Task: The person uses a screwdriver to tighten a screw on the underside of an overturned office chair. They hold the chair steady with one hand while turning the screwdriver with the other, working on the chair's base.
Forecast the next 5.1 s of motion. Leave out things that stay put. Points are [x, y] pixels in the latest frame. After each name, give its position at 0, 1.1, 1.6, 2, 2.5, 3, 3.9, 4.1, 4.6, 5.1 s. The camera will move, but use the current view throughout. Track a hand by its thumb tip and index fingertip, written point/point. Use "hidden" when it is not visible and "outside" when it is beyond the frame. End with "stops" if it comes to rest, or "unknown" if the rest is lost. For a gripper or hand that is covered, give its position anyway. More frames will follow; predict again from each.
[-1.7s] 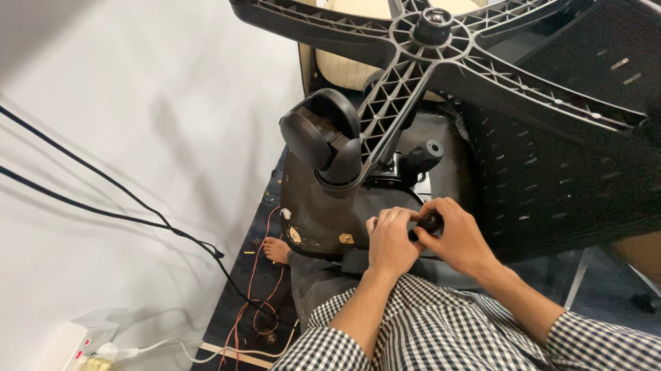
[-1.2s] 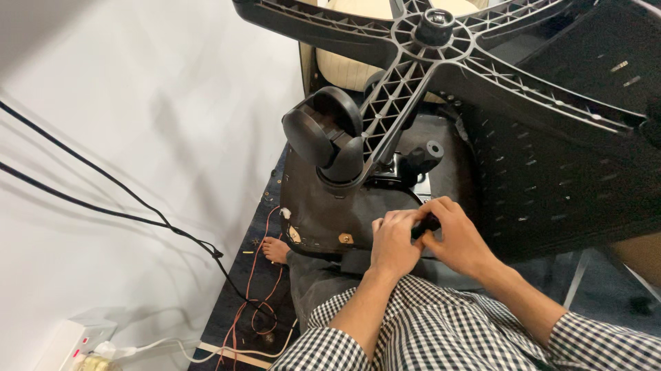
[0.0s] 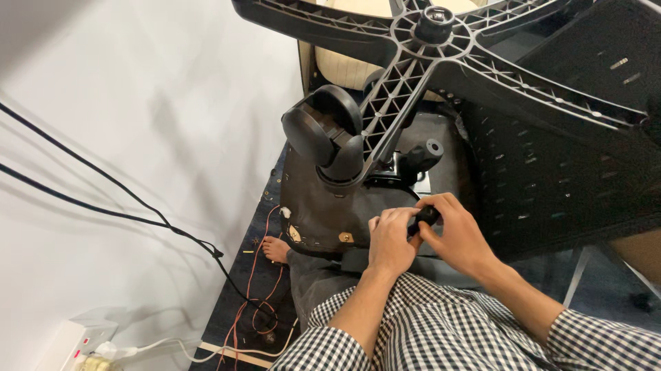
left hand: [422, 232]/[419, 211] [426, 232]/[419, 215] [427, 235]/[418, 209] [430, 234]/[426, 212] [429, 235]/[419, 217] [428, 236]/[416, 216] [421, 235]/[414, 223] [425, 234]/[422, 213] [420, 232]/[423, 217] [419, 237]/[423, 232]

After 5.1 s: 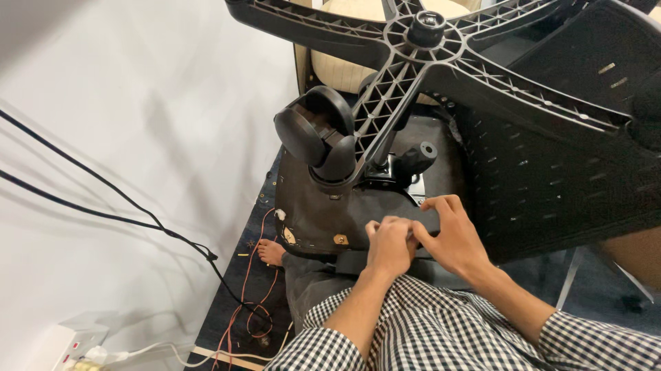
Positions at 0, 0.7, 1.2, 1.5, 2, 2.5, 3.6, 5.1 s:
left hand: [414, 237]/[418, 233] [415, 235]/[412, 220] [413, 237]/[409, 217] [415, 238]/[408, 219] [418, 239]/[409, 211] [415, 233]/[414, 220] stops
right hand: [420, 227]/[428, 208] [417, 220]/[426, 207] [415, 223]/[418, 208] [412, 226]/[418, 207] [420, 229]/[420, 203] [421, 231]/[421, 205] [416, 236]/[410, 215] [418, 237]/[416, 211]

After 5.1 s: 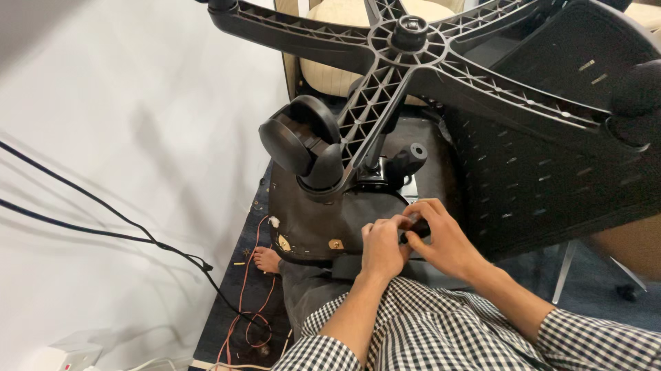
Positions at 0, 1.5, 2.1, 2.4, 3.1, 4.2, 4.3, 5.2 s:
black-handled screwdriver: [415, 229] [402, 221] [414, 224] stops

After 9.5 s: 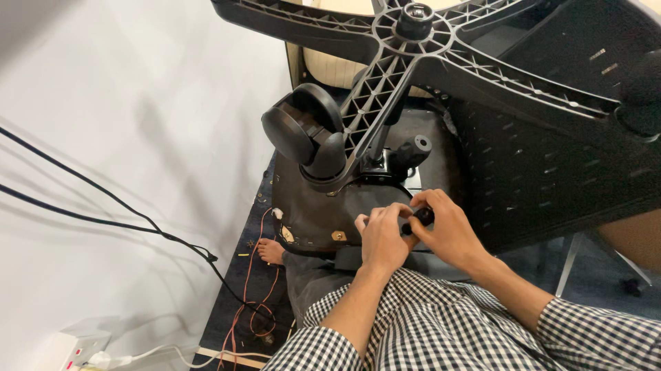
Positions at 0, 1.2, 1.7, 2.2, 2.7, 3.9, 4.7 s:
right hand: [414, 222]/[416, 204] [412, 230]/[405, 213] [414, 221]/[418, 202] [416, 222]/[419, 206] [414, 222]/[411, 205] [422, 231]/[413, 212] [416, 228]/[415, 205]

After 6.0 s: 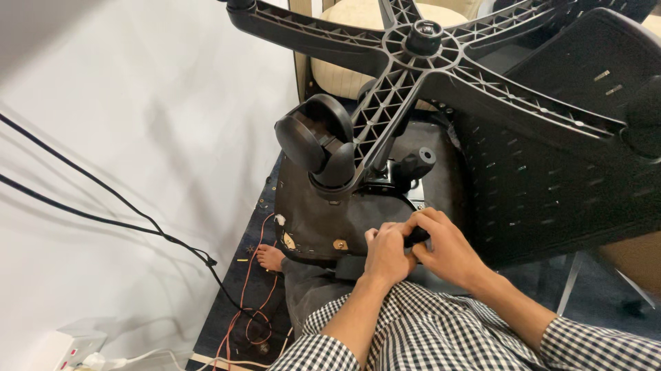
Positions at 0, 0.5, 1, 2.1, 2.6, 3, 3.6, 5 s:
black-handled screwdriver: [415, 237] [418, 233] [419, 231] [437, 227] [433, 231] [432, 230] [432, 231] [440, 225]
black office chair: [396, 155] [396, 155] [396, 155] [396, 155] [396, 155] [396, 155] [396, 155] [411, 146]
left hand: [413, 254]/[416, 232] [410, 249]/[410, 229] [412, 247]/[407, 226] [392, 248]/[387, 241] [377, 242]/[380, 238] [386, 246]/[377, 237] [376, 230]/[378, 230] [410, 219]/[400, 216]
right hand: [415, 245]/[406, 229] [416, 243]/[413, 223] [418, 239]/[422, 222] [436, 229]/[443, 215] [432, 237]/[435, 220] [433, 235]/[434, 221] [431, 238]/[434, 223] [437, 230]/[444, 214]

